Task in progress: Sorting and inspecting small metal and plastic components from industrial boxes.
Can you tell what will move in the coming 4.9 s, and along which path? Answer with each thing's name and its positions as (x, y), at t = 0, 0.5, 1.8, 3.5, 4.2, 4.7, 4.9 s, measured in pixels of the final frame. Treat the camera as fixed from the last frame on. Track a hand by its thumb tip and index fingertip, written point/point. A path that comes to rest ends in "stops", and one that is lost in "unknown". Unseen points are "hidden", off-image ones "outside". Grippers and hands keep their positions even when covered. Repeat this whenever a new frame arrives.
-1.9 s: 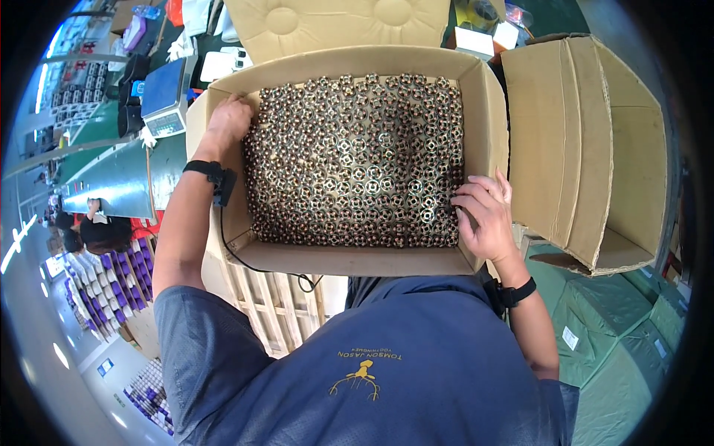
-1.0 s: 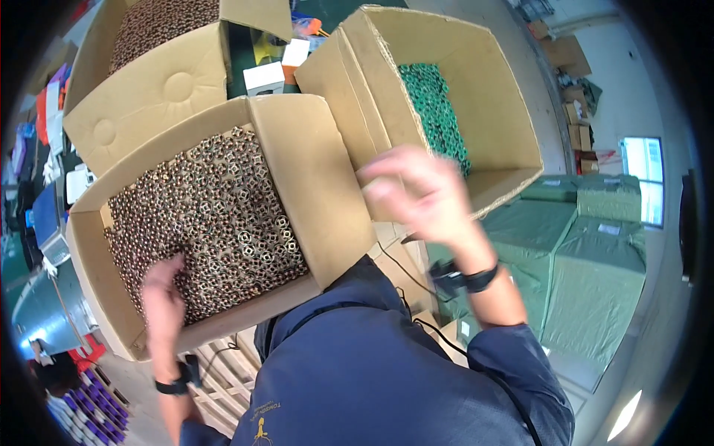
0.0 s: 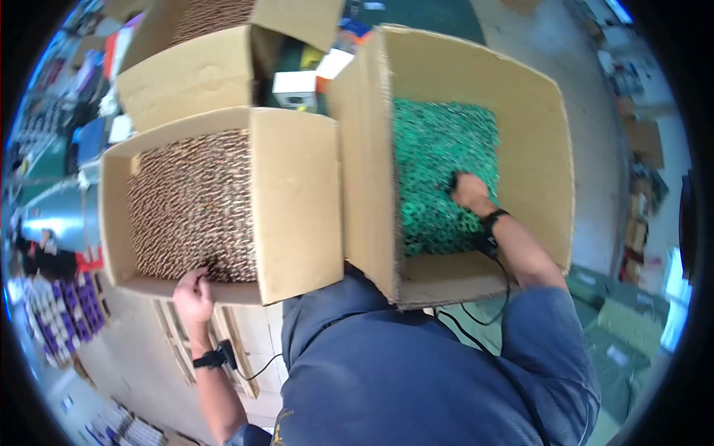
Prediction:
small metal component with green back: hidden (498, 128) (138, 185) (150, 158) hidden hidden hidden
left hand: (202, 278)/(204, 272) (204, 278)/(205, 270) (139, 248)/(126, 240) (132, 255)/(118, 244) (133, 250)/(121, 242) (125, 251)/(120, 248) (118, 255)/(114, 252)
right hand: (454, 190)/(460, 182) (498, 128)/(496, 124) (136, 187)/(141, 179) (154, 159)/(148, 153) (212, 183)/(216, 159) (533, 184)/(534, 180) (512, 185)/(514, 179)

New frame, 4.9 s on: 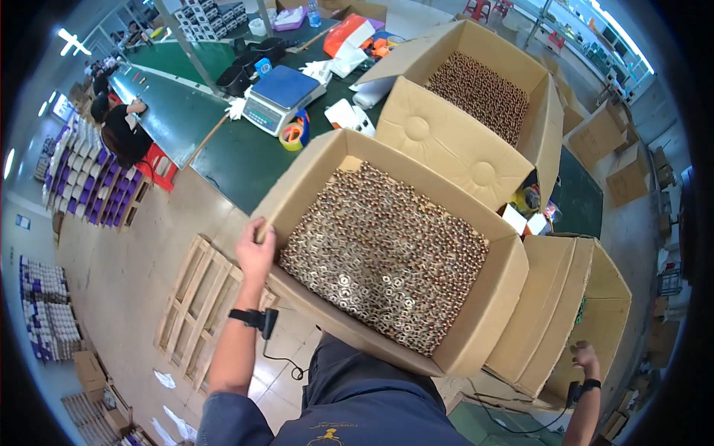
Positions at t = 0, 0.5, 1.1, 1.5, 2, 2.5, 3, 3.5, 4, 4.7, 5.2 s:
small metal component with green back: hidden hidden hidden hidden hidden (550, 299) (364, 280) (354, 169) stops
left hand: (270, 231)/(263, 223) (263, 229)/(254, 223) (252, 224)/(249, 219) (272, 228)/(269, 220) (265, 232)/(260, 226) (405, 269)/(406, 259) (357, 282)/(371, 270) (349, 167)/(362, 166) (348, 166)/(354, 167) (345, 165)/(346, 167) (343, 166)/(346, 168)
right hand: (582, 353)/(583, 349) (527, 358)/(528, 347) (553, 319)/(560, 314) (567, 321)/(569, 321) (559, 307)/(561, 308) (553, 304)/(556, 295) (372, 302)/(384, 277) (412, 334)/(424, 323) stops

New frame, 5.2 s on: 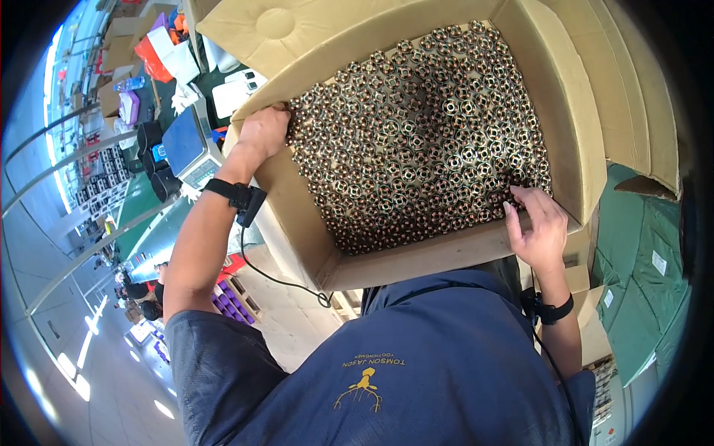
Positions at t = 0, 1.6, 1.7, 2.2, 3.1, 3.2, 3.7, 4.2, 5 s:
small metal component with green back: hidden hidden hidden hidden (323, 134) (318, 130) (288, 107) (289, 109) (308, 104)
left hand: (276, 127)/(281, 123) (293, 267)/(286, 272) (295, 267)/(288, 272) (314, 256)/(299, 260) (325, 246)/(300, 242) (324, 247)/(300, 242) (329, 248)/(306, 241) (329, 249)/(306, 243) (334, 244)/(311, 238)
right hand: (512, 205)/(516, 192) (610, 72)/(611, 71) (610, 72)/(611, 71) unknown

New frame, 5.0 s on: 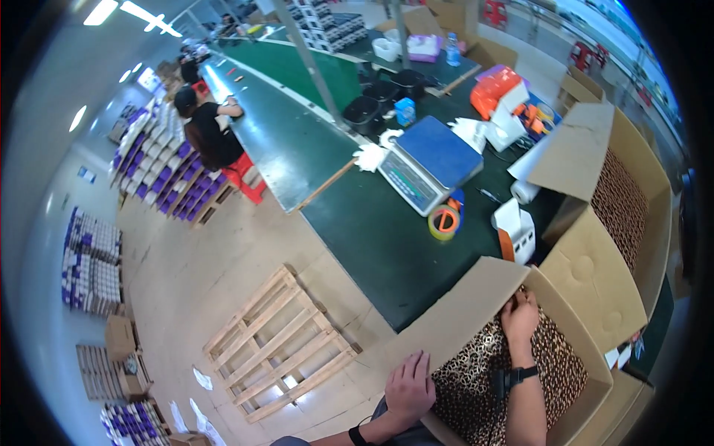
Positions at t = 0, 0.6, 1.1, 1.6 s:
right hand: (511, 305)/(513, 293) (521, 297)/(525, 287) (542, 343)/(548, 356) outside/(546, 445)

